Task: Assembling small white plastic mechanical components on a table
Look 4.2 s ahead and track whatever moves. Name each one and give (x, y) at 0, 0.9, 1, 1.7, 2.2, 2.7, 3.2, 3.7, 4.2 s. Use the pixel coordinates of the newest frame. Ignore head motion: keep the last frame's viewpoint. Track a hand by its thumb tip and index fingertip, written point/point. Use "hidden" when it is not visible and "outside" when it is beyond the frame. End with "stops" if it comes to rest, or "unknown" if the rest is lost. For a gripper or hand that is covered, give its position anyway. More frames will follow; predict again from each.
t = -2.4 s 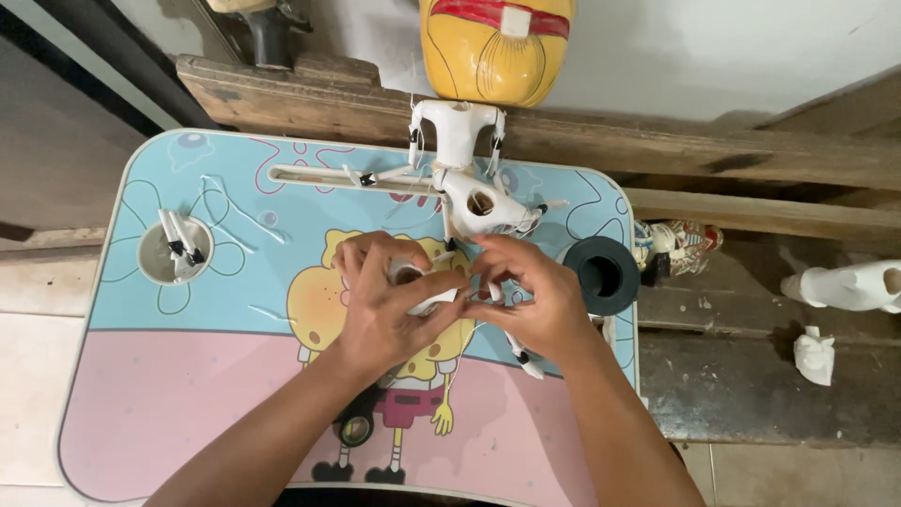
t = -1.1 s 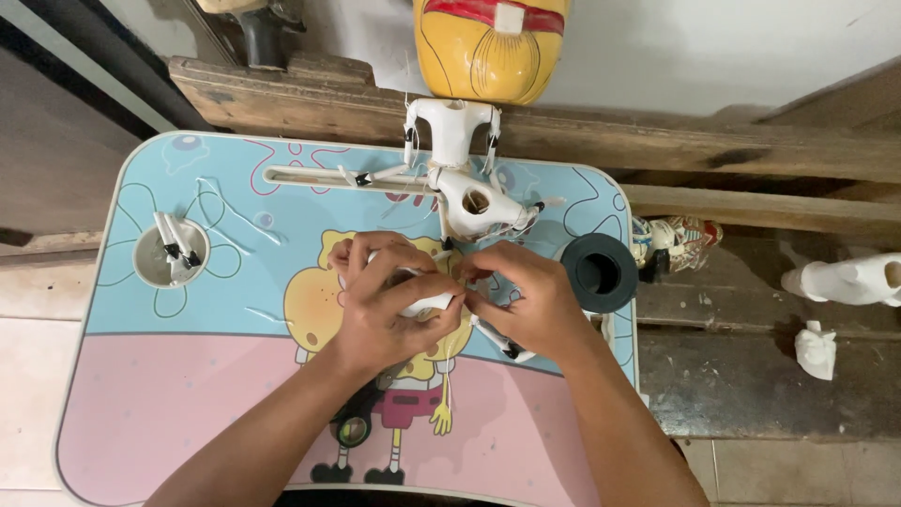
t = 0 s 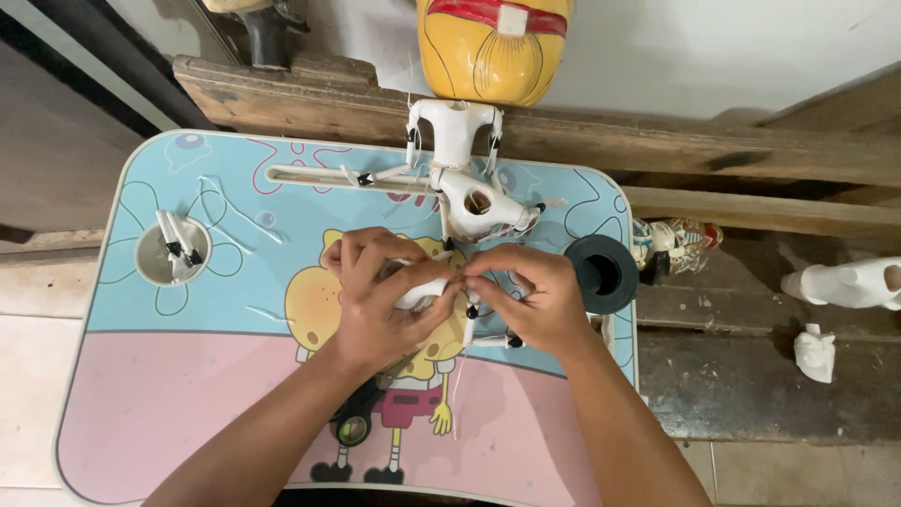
left hand: (450, 274)/(451, 272) (443, 287)/(446, 252) (443, 286)/(444, 254) (447, 285)/(447, 258) (446, 284)/(449, 258) (446, 282)/(438, 255) (449, 280)/(441, 259) (452, 283)/(446, 263) (444, 276)/(439, 257)

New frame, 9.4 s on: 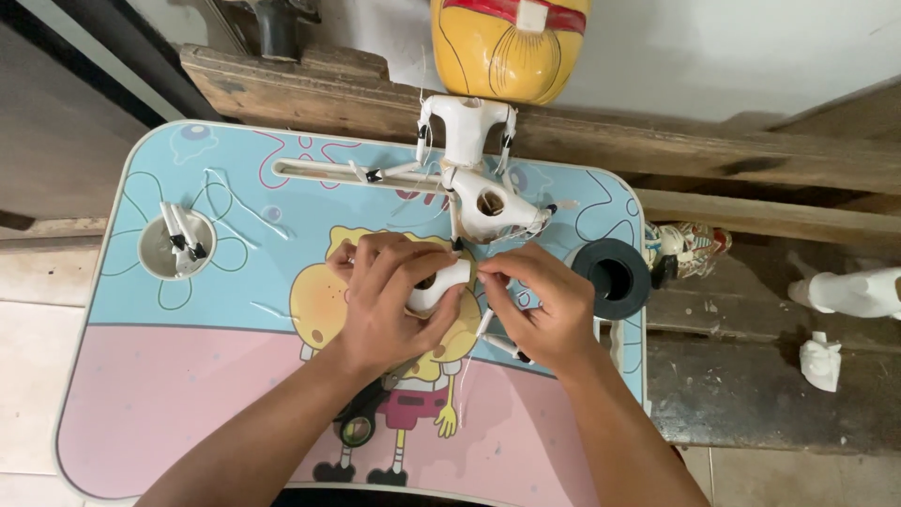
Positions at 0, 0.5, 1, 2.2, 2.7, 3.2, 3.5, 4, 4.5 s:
left hand: (456, 279)/(458, 253) (456, 280)/(456, 254) (457, 284)/(457, 258) (467, 282)/(431, 249) (461, 283)/(434, 255) (461, 286)/(437, 257) (445, 313)/(438, 265) (429, 293)/(429, 286) (428, 287)/(425, 294)
right hand: (484, 265)/(479, 270) (483, 269)/(476, 274) (476, 267)/(478, 277) (485, 270)/(479, 273) (485, 277)/(482, 255) (479, 290)/(470, 264) (480, 281)/(475, 257) (470, 288)/(465, 264) (469, 285)/(466, 261)

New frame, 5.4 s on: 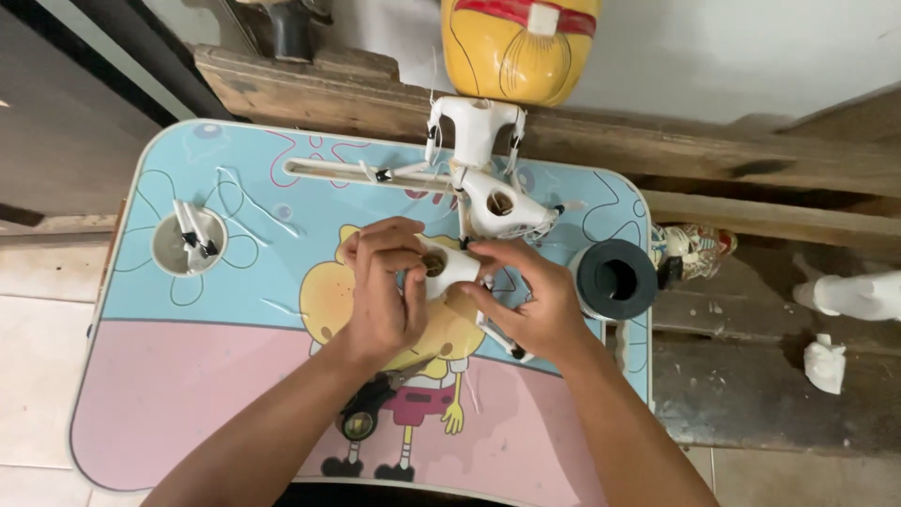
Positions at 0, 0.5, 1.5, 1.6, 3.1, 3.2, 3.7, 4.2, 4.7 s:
white jointed puppet arm with string: (490, 327) (469, 316) (486, 324) (490, 325) (499, 311) (497, 310) (508, 265) (513, 272) (516, 277)
left hand: (419, 275)/(419, 270) (414, 268)/(415, 266) (413, 274)/(414, 277) (405, 264)/(408, 272) (411, 276)/(414, 276) stops
right hand: (465, 285)/(473, 245) (482, 288)/(479, 247) (479, 287)/(491, 266) (482, 284)/(495, 260) (489, 270)/(491, 241) (481, 281)/(497, 233) (503, 268)/(488, 235) (498, 273)/(495, 229) (492, 277)/(503, 226)

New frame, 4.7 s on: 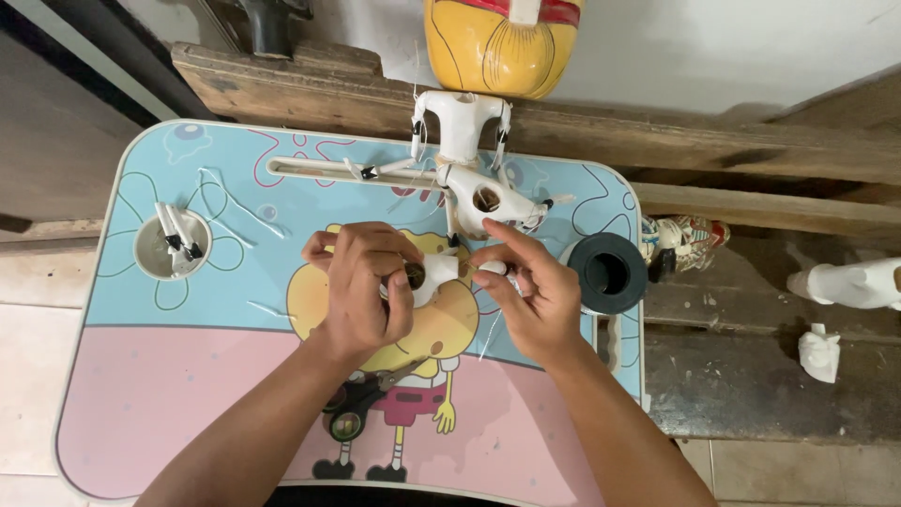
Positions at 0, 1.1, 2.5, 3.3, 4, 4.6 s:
white jointed puppet arm with string: (504, 275) (495, 309) (496, 320) (491, 311) (480, 291) (463, 303)
right hand: (480, 275)/(490, 223) (461, 278)/(484, 257) (476, 271)/(468, 256) (477, 273)/(475, 248) (466, 274)/(469, 247) (469, 277)/(469, 245)

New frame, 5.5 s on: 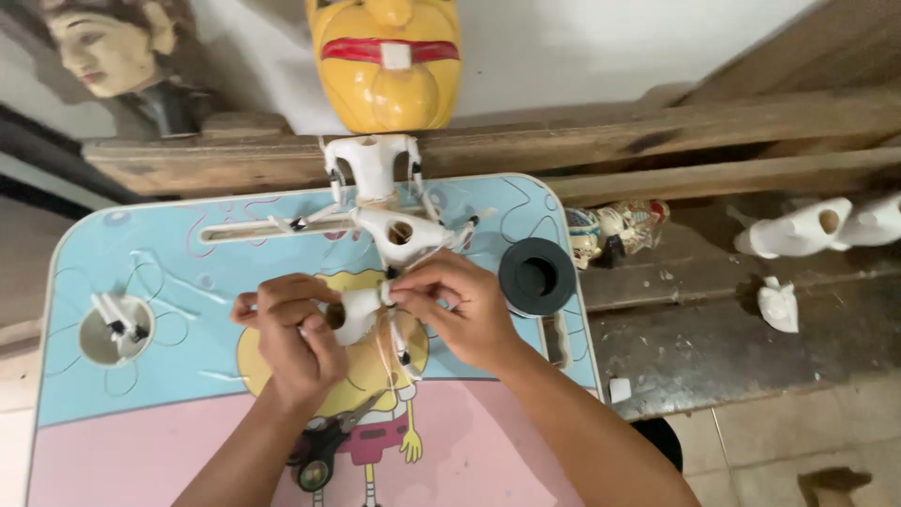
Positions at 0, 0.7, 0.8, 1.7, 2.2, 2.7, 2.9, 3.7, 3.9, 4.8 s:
white puppet torso: (349, 314) (408, 280) (409, 281) (409, 282) (411, 282) (412, 287) (414, 287) (415, 289) (416, 289) (406, 283)
white jointed puppet arm with string: (398, 335) (438, 300) (439, 298) (441, 314) (442, 315) (443, 320) stops
left hand: (317, 321)/(321, 320) (380, 280)/(385, 281) (381, 281)/(387, 282) (381, 283)/(389, 284) (382, 285)/(390, 286) (381, 292)/(392, 290) (382, 292)/(393, 290) (385, 289)/(396, 289) (385, 288)/(397, 289) (196, 198)/(189, 169)
right hand: (397, 295)/(395, 281) (479, 271)/(478, 267) (480, 270)/(478, 268) (487, 271)/(490, 264) (453, 298)/(476, 254) (452, 286)/(454, 272) (449, 286)/(450, 273) (445, 295)/(451, 273) stops

